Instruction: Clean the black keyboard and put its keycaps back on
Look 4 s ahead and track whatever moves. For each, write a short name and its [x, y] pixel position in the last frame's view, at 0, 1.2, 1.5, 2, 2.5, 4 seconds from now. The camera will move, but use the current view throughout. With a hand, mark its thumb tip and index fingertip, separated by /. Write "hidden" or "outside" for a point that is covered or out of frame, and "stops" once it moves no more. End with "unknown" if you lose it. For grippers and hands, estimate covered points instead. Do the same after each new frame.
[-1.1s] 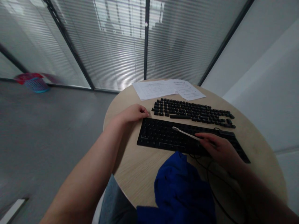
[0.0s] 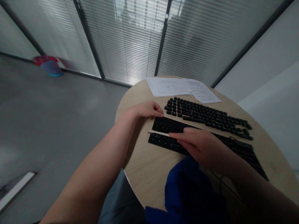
white toothbrush: [170, 135] [182, 128] [185, 123] [187, 127] [189, 129] [199, 149]
right hand: [179, 140]/[167, 137] [193, 133]/[181, 131] [196, 126]/[185, 124] [196, 132]/[184, 129] [199, 134]/[186, 131] [214, 158]/[194, 151]

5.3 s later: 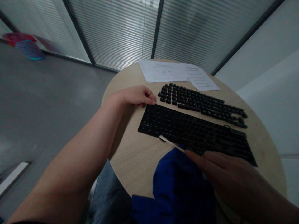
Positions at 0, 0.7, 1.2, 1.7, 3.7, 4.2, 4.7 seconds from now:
white toothbrush: [185, 152] [187, 147] [195, 150] [222, 152] hidden hidden [204, 131]
left hand: [154, 104]/[153, 105] [154, 104]/[154, 105] [154, 104]/[153, 104] [155, 103]/[152, 104] [154, 77]/[143, 84] unknown
right hand: [210, 167]/[184, 153] [210, 157]/[189, 151] [217, 159]/[196, 152] [251, 169]/[224, 156] unknown

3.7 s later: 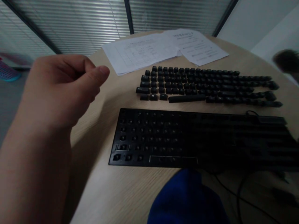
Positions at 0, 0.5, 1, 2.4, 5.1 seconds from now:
white toothbrush: hidden hidden [220, 143] [210, 132] [246, 145]

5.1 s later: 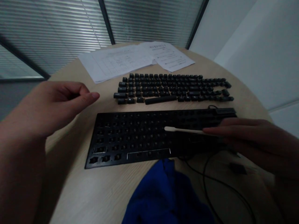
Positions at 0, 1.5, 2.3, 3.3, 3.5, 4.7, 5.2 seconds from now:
white toothbrush: [203, 133] [212, 120] [201, 124] [219, 133] [209, 140] [183, 154] [184, 157]
left hand: [96, 96]/[85, 107] [98, 98]/[86, 108] [101, 98]/[90, 109] [99, 98]/[87, 109] [100, 99]/[88, 109] [101, 100]/[87, 110] [102, 100]/[90, 110]
right hand: [221, 139]/[200, 133] [230, 128]/[212, 125] [211, 128]/[195, 123] [220, 136]/[213, 134] [213, 145]/[202, 143] [192, 165]/[180, 160] [194, 171]/[182, 165]

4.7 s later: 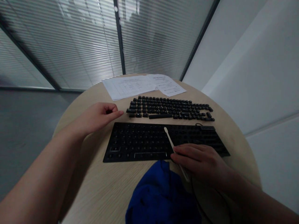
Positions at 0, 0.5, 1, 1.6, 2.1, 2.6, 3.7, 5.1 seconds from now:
white toothbrush: [176, 152] [176, 154] [201, 139] [190, 149] [192, 142] hidden [208, 148] [220, 144]
left hand: [123, 113]/[111, 119] [123, 113]/[112, 120] [122, 113]/[111, 120] [123, 113]/[112, 120] [124, 115]/[113, 120] [123, 115]/[113, 121] [127, 122]/[117, 123] [127, 123]/[117, 124]
right hand: [182, 159]/[174, 157] [182, 162]/[175, 161] [203, 143]/[195, 139] [194, 153]/[185, 153] [195, 147]/[188, 146] unknown

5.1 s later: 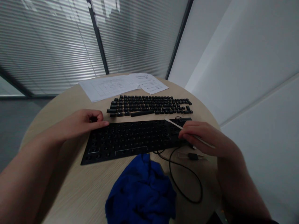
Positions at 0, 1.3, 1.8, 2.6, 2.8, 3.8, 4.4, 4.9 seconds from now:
white toothbrush: [188, 132] [182, 148] [187, 160] [181, 146] [177, 147] [173, 152] [172, 147] [201, 135]
left hand: [107, 124]/[97, 126] [112, 126]/[108, 124] stops
right hand: [186, 136]/[182, 142] [183, 156]/[178, 157] [190, 168]/[184, 168] [180, 151]/[173, 150] [177, 153]/[172, 153] [172, 158]/[170, 158] [174, 154]/[171, 155] [198, 138]/[197, 132]

